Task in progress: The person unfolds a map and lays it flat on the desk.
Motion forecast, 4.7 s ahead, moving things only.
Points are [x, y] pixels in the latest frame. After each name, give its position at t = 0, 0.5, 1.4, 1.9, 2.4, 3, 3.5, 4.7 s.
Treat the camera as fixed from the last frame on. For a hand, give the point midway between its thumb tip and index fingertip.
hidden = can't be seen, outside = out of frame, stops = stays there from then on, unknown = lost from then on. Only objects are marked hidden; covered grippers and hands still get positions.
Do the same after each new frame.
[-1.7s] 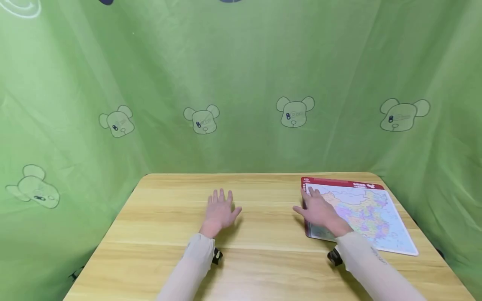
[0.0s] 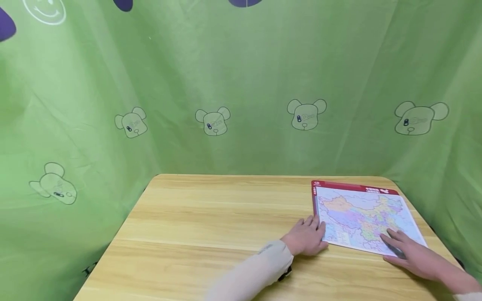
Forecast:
folding map with red border: [368, 218] [368, 219] [359, 219] [347, 215] [336, 214] [324, 213] [314, 211] [287, 213]
right hand: [390, 245] [391, 242] [385, 243] [379, 240] [374, 238] [362, 234] [351, 233] [327, 235]

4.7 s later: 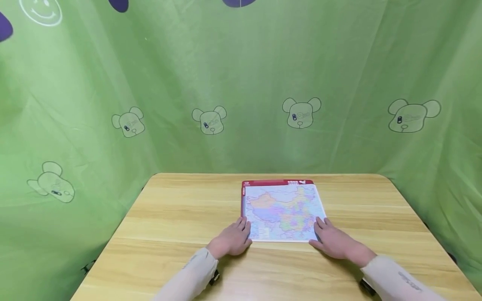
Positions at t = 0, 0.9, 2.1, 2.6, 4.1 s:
folding map with red border: [283, 210] [272, 212] [268, 212] [269, 213] [267, 217]
left hand: [263, 230] [250, 231] [250, 236] unknown
right hand: [322, 232] [310, 236] [309, 232] [310, 231] [311, 224]

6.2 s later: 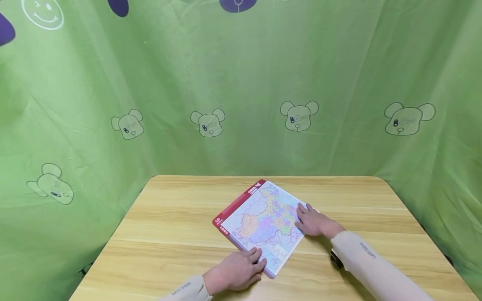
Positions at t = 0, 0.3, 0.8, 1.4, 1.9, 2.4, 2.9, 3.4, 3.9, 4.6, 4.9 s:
left hand: [276, 268] [278, 269] [279, 269] [264, 238] [252, 226] unknown

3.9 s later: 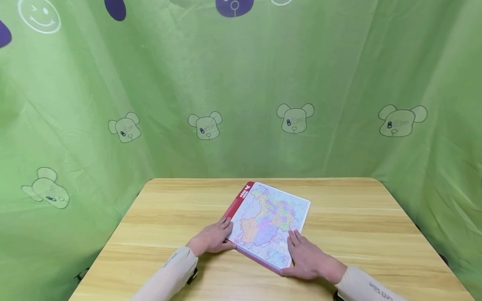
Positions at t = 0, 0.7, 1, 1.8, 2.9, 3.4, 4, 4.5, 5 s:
folding map with red border: [264, 226] [262, 225] [262, 224] [261, 222] [260, 220] [260, 218] [259, 218] [262, 216] [264, 214]

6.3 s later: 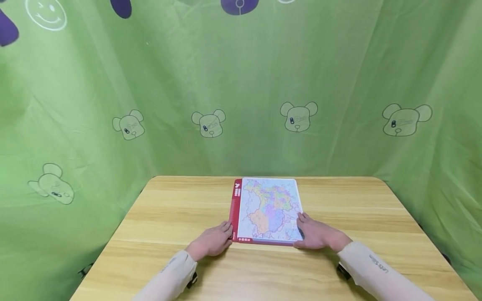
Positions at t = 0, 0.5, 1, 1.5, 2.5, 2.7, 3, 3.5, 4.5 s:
right hand: [306, 230] [293, 231] [275, 232] [261, 234] [255, 235] [256, 234] [259, 231] [261, 226] [274, 218]

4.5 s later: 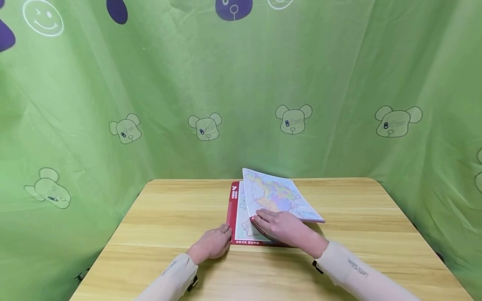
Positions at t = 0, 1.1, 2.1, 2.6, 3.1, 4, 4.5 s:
left hand: [244, 234] [245, 235] [235, 236] [230, 236] [225, 238] [215, 238] [211, 237]
right hand: [271, 220] [288, 217] [300, 217] [304, 217] [308, 218] [317, 218] [321, 218]

